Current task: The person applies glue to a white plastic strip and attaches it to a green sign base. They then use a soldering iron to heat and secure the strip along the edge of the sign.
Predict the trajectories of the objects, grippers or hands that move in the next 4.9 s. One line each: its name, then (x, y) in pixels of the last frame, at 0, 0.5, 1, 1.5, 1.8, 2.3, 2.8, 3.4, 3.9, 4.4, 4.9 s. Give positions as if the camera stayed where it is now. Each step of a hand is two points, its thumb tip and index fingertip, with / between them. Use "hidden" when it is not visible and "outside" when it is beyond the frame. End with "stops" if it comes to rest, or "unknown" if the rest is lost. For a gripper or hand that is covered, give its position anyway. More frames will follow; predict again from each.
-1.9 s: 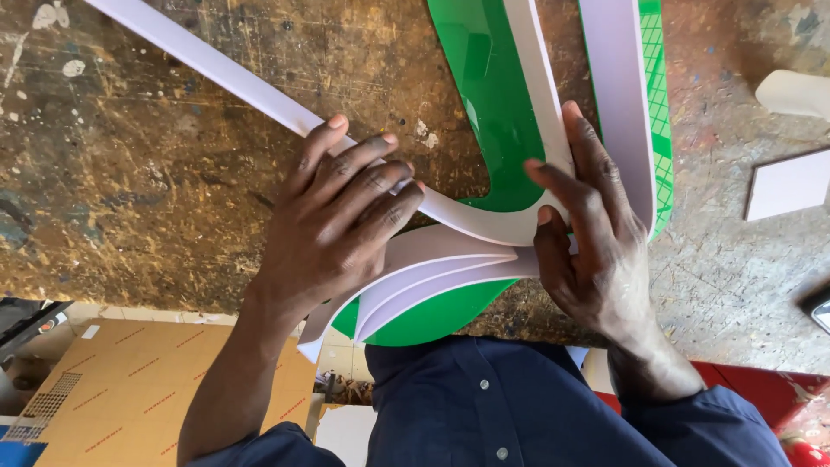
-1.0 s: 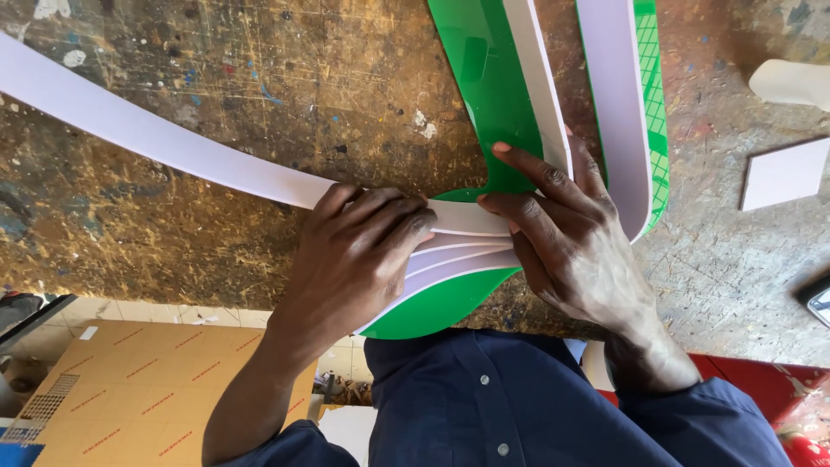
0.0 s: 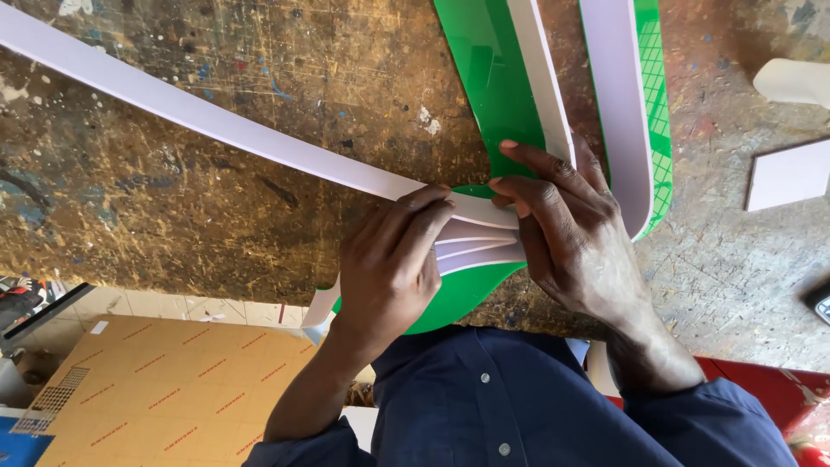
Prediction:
long white plastic strip: (292, 152) (297, 150) (293, 156) (292, 150) (292, 149) (296, 151) (301, 155) (295, 150) (287, 159) (274, 158) (248, 147)
white glue bottle: (795, 82) (795, 82) (808, 84) (625, 205) (579, 194) (578, 193) (585, 197) (794, 83) (767, 64) (758, 85) (758, 85)
left hand: (414, 221)/(449, 209) (449, 217)/(450, 213) (447, 216)/(448, 220) (446, 212)/(443, 214) (446, 210)/(445, 212) (446, 210)/(443, 212) (450, 213)/(448, 214) (447, 219)/(448, 220) (448, 222)/(452, 225) (450, 225)/(447, 235) (435, 223)/(432, 205)
right hand: (533, 200)/(501, 188) (814, 204)/(781, 224) (793, 122)/outside (588, 233)/(618, 188) (548, 202)/(561, 174) (550, 200)/(557, 170) (550, 207)/(567, 174) (743, 86)/(808, 50) (731, 75)/(798, 45) (782, 171)/outside (350, 316)/(329, 284)

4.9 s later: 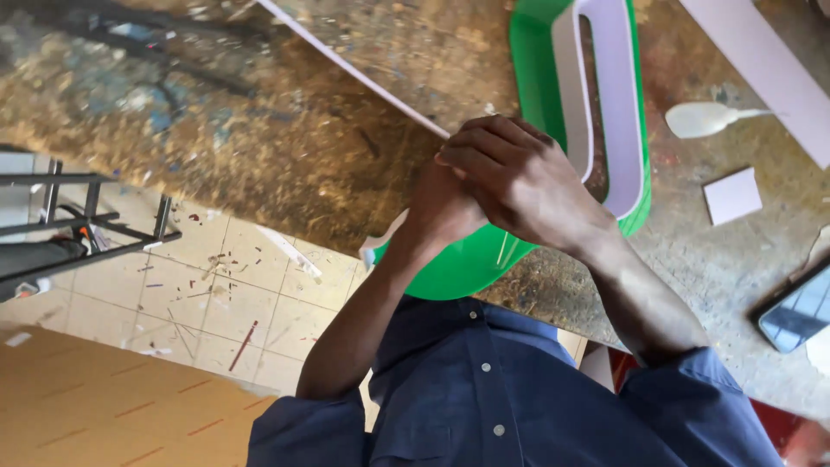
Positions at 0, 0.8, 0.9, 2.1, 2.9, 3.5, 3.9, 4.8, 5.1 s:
long white plastic strip: (376, 88) (280, 12) (295, 16) (383, 89) (412, 80) (405, 84) (408, 86) (407, 94) (404, 106)
black corded heating tongs: (110, 29) (110, 29) (110, 29) outside (758, 159) (742, 191) (721, 202) (730, 161) (723, 170)
left hand: (489, 175)/(491, 160) (515, 167)/(513, 162) (519, 168)/(517, 163) (504, 168)/(498, 175) (520, 162)/(522, 160) (524, 165)/(518, 165) (508, 188)/(523, 161) (513, 166)/(518, 164) (510, 178)/(518, 169)
right hand: (453, 176)/(438, 157) (273, 105)/(266, 84) (220, 104)/(220, 45) (721, 132)/(757, 44) (673, 264)/(761, 139) (666, 270)/(818, 179) (653, 267)/(707, 206) (695, 206)/(790, 165) (725, 221)/(782, 165)

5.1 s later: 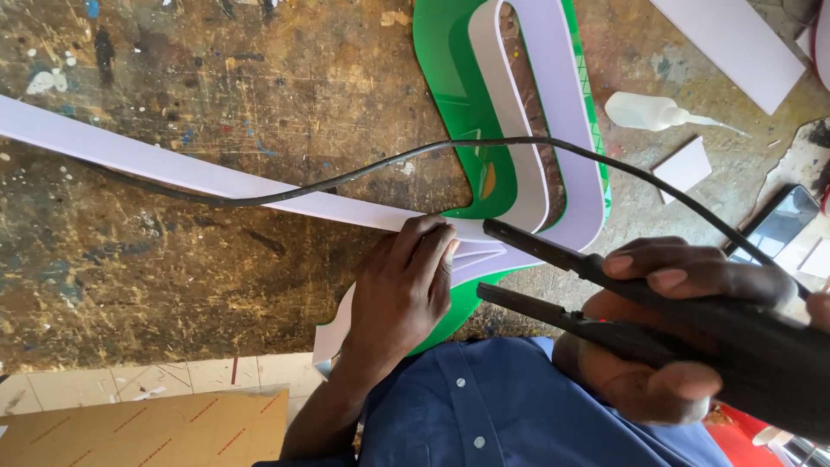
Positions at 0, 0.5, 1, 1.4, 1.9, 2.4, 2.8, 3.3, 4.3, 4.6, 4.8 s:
long white plastic strip: (290, 198) (289, 197) (288, 177) (294, 173) (310, 185) stops
black corded heating tongs: (707, 337) (703, 356) (717, 336) (689, 302) (692, 261) (666, 287) (665, 284) (658, 282) (686, 284) (674, 268) (669, 273)
left hand: (447, 248)/(454, 236) (453, 241)/(459, 231) (437, 233)/(461, 215) (442, 235)/(462, 212) (446, 241)/(463, 216) (448, 244)/(464, 219) (452, 247)/(464, 222) (451, 249)/(464, 221) (449, 251)/(471, 226) (452, 259)/(469, 229) (453, 264)/(466, 232)
right hand: (713, 388)/(771, 285) outside/(784, 323) (546, 349)/(739, 273) (743, 400)/(753, 265) (651, 267)/(782, 214) (570, 256)/(713, 260) (778, 297)/(701, 272) (756, 282)/(691, 273) (582, 246)/(700, 245) (625, 242)/(785, 224) (585, 250)/(798, 233)

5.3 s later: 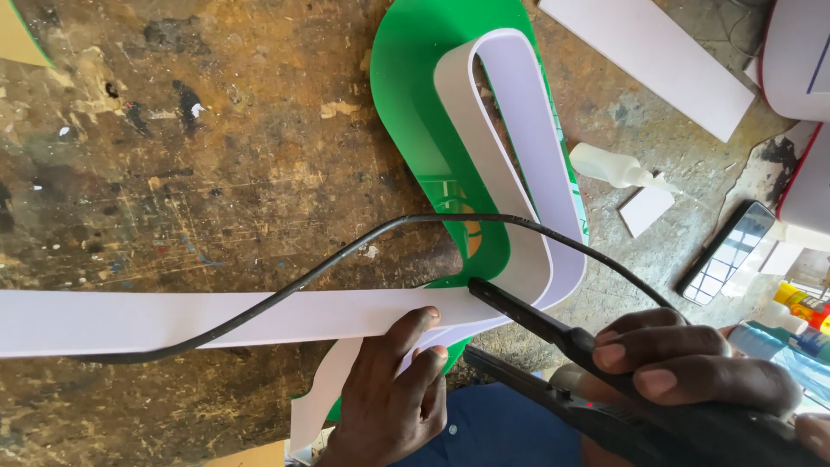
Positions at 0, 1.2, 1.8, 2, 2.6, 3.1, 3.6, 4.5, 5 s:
long white plastic strip: (279, 319) (266, 304) (244, 269) (242, 282) (254, 305) (238, 303) (226, 283) (276, 275) (217, 234)
black corded heating tongs: (648, 415) (644, 462) outside outside outside outside outside outside (211, 215)
left hand: (430, 360)/(440, 347) (434, 330)/(447, 320) (434, 320)/(458, 311) (454, 308)/(455, 325) (440, 295)/(444, 308) (437, 278)/(434, 285) (431, 267)/(430, 272) (437, 294)/(444, 307) (424, 286)/(424, 281)
right hand: (645, 401)/(677, 389) outside/(701, 424) outside/(677, 400) outside/(654, 403) outside outside outside outside (327, 62)/(316, 85)

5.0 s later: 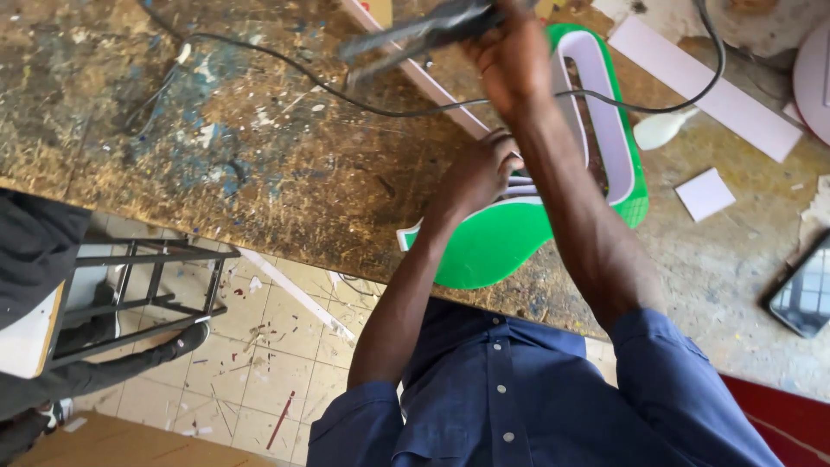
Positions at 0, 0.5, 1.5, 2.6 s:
long white plastic strip: (425, 83) (419, 74) (404, 63) (391, 60)
black corded heating tongs: (447, 26) outside hidden (278, 140)
left hand: (510, 161)/(511, 166) (514, 157)/(519, 158) (527, 165)/(531, 126) (519, 168)/(519, 133)

